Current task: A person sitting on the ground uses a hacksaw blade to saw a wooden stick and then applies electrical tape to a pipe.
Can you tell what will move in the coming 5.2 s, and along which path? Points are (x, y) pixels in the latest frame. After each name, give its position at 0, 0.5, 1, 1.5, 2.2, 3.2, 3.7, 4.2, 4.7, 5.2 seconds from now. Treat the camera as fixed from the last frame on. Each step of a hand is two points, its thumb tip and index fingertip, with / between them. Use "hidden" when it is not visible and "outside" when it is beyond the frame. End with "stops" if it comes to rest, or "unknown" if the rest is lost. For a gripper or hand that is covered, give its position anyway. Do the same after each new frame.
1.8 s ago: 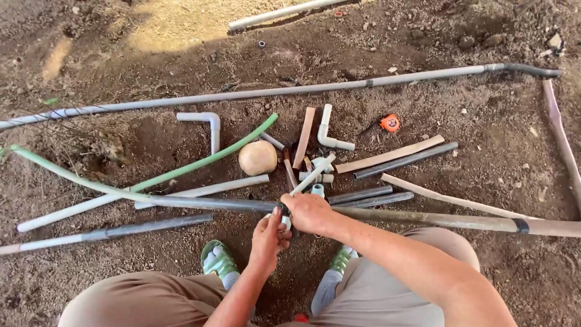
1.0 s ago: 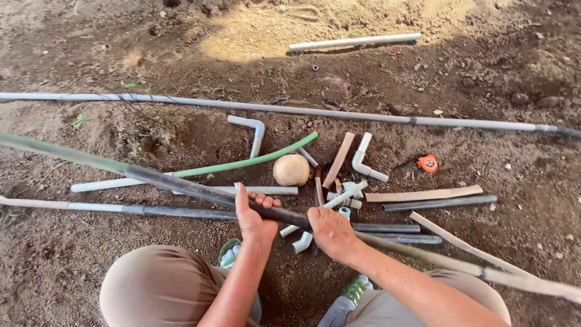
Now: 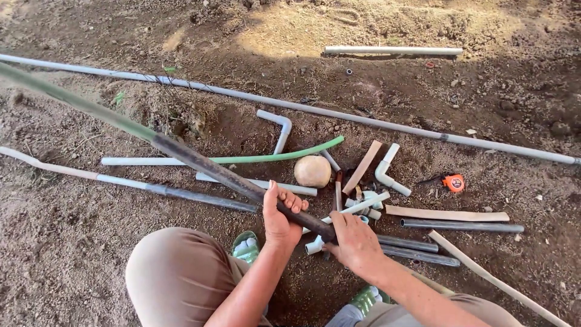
long joined green, black and beige pipe: (263, 196) (265, 200) (261, 195) (256, 195) (247, 195) (246, 199) (273, 210) (288, 202) (293, 211) (392, 198)
left hand: (270, 184)/(278, 199) (282, 189)/(285, 208) (273, 181)/(282, 197) (282, 186)/(287, 204) (262, 178)/(268, 199) (252, 182)/(260, 202) (246, 179)/(251, 194) (244, 170)/(249, 174) (253, 177)/(256, 182) (207, 179)/(221, 187)
right hand: (327, 247)/(333, 218) (331, 258)/(336, 254) (353, 221)/(355, 202) (324, 263)/(343, 257) (330, 254)/(342, 252) (342, 264)/(346, 261) (340, 254)/(351, 246) (351, 238)/(357, 231) (356, 249)/(352, 240) (457, 204)/(456, 202)

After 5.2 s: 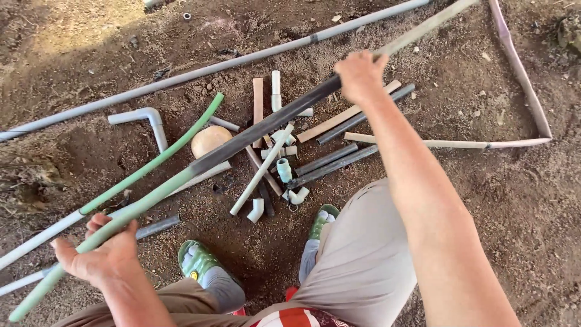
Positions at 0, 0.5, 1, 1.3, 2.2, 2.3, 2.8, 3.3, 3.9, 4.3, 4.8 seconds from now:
long joined green, black and beige pipe: (277, 119) (386, 54) (366, 79) (363, 82) (340, 95) (340, 95) (340, 95) (340, 95) (340, 95) (372, 95) (375, 97)
long joined dark grey, pale blue and pink pipe: (44, 273) (44, 273) (44, 273) (44, 273) (44, 273) (44, 273) (44, 273) (28, 260) outside (27, 265) (32, 273)
left hand: (48, 243)/(77, 236) (212, 170)/(219, 167) (205, 171)/(200, 169) (171, 184)/(169, 189) (207, 189)/(210, 187) (207, 191)/(208, 190) (159, 215)/(162, 226) (163, 209)/(162, 222) (126, 181)/(129, 178) (165, 190)/(165, 190) (175, 203)/(174, 204)
right hand: (343, 84)/(342, 82) (407, 41)/(412, 41) (287, 149)/(272, 134) (287, 131)/(284, 122) (282, 139)/(274, 119) (278, 153)/(271, 132) (306, 150)/(295, 131) (296, 153)/(293, 137) (242, 153)/(246, 145) (218, 180)/(223, 166) (224, 189)/(227, 182)

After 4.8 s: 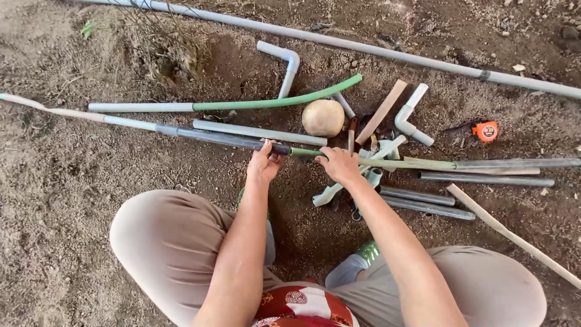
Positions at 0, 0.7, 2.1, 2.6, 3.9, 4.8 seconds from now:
long joined green, black and beige pipe: (527, 163) (520, 164) (513, 173) (519, 170) (544, 171) (544, 171)
long joined dark grey, pale blue and pink pipe: (156, 127) (163, 127) (156, 119) (175, 121) (192, 134) (222, 135)
left hand: (268, 141)/(264, 140) (276, 145)/(268, 147) (221, 127)/(228, 136) (239, 128)/(245, 139) (255, 132)/(259, 139) (264, 131)/(267, 132)
right hand: (320, 155)/(322, 151) (319, 159)/(323, 159) (309, 167)/(318, 168) (314, 172)/(318, 160) (341, 145)/(345, 139) (427, 320)/(423, 324)

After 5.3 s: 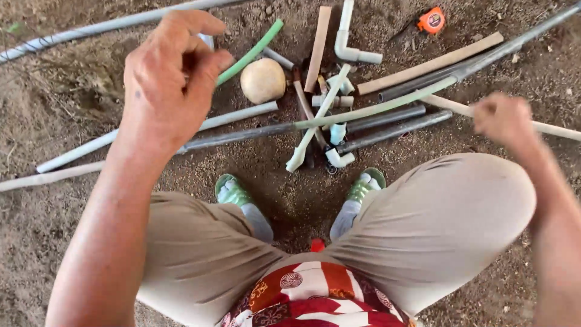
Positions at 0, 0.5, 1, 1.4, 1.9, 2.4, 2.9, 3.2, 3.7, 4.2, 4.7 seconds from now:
black rubber tape strip: hidden hidden hidden (327, 139) (303, 156) (281, 144) (275, 158) (275, 133) (281, 113) (282, 117) (290, 101)
left hand: (224, 52)/(214, 23) (218, 94)/(214, 64) (201, 105)/(201, 76) (225, 123)/(231, 100) (259, 158)/(258, 129) (271, 155)/(273, 140) (265, 152)/(268, 150) (255, 129)/(263, 130) (255, 105)/(268, 101) (259, 109)/(273, 107) (257, 110)/(263, 107)
right hand: (484, 112)/(477, 113) (339, 130)/(343, 137) (333, 139)/(334, 141) (336, 135)/(330, 136) (311, 154)/(306, 156) (300, 146)/(289, 143) (283, 166)/(289, 171) (288, 142)/(285, 140) (305, 110)/(299, 116) (297, 119)/(293, 121) (321, 98)/(320, 102)

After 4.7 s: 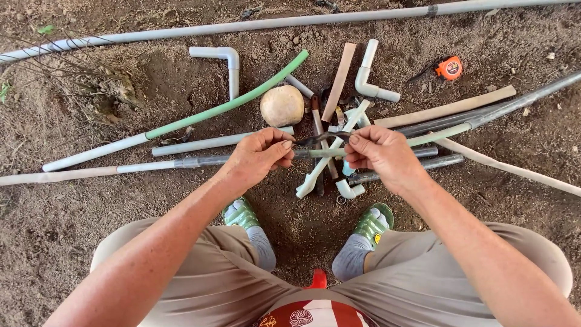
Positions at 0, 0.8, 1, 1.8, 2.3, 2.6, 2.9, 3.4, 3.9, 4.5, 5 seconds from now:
black rubber tape strip: (320, 137) (329, 143) (335, 148) (313, 170) (308, 182) (312, 165) (320, 151) (317, 154) (315, 152) (312, 156) (316, 153)
left hand: (289, 143)/(294, 140) (288, 151)/(291, 152) (295, 159)/(301, 161) (300, 170)/(303, 174) (302, 181)/(301, 182) (298, 155)/(297, 155) (306, 174)/(306, 168) (306, 174)/(307, 168) (304, 170)/(305, 163) (308, 172)/(311, 170) (310, 168)/(312, 161)
right hand: (351, 137)/(349, 140) (373, 131)/(370, 133) (375, 132)/(374, 134) (333, 156)/(324, 154) (314, 185)/(309, 180) (324, 175)/(319, 175) (327, 159)/(327, 161) (324, 161)/(324, 163) (325, 156)/(321, 161) (320, 170)/(319, 169) (325, 164)/(324, 164)

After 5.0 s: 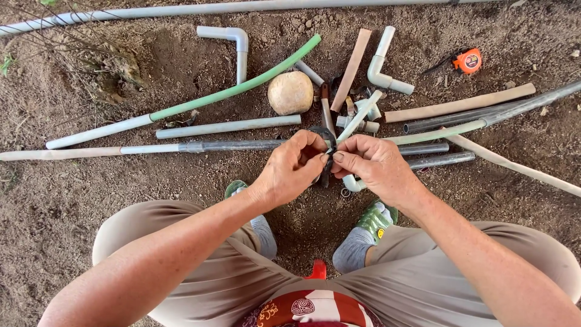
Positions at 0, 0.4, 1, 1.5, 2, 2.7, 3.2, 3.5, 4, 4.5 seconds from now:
long joined green, black and beige pipe: (540, 101) (540, 101) (540, 101) (540, 101) (540, 101) (536, 105) (533, 106) (559, 121) outside outside
long joined dark grey, pale blue and pink pipe: (178, 147) (178, 147) (178, 147) (178, 147) (178, 147) (178, 147) (163, 155) (118, 162) (60, 211) (78, 197)
black rubber tape strip: (329, 144) (327, 143) (329, 146) (322, 149) (313, 147) (280, 130) (290, 179) (292, 170) hidden hidden
left hand: (321, 159)/(323, 151) (319, 156)/(324, 149) (318, 158)/(321, 152) (306, 152)/(316, 150) (314, 138)/(311, 141) (274, 120)/(276, 119) (288, 169)/(286, 172) (289, 165)/(289, 167) (303, 160)/(302, 157) (302, 160)/(302, 156)
right hand: (337, 155)/(336, 155) (336, 160)/(333, 157) (332, 165)/(330, 162) (333, 161)/(331, 158) (322, 173)/(319, 169) (333, 145)/(334, 133) (313, 150)/(313, 141) (301, 153)/(305, 145) (291, 171)/(296, 157) (294, 168)/(305, 149)

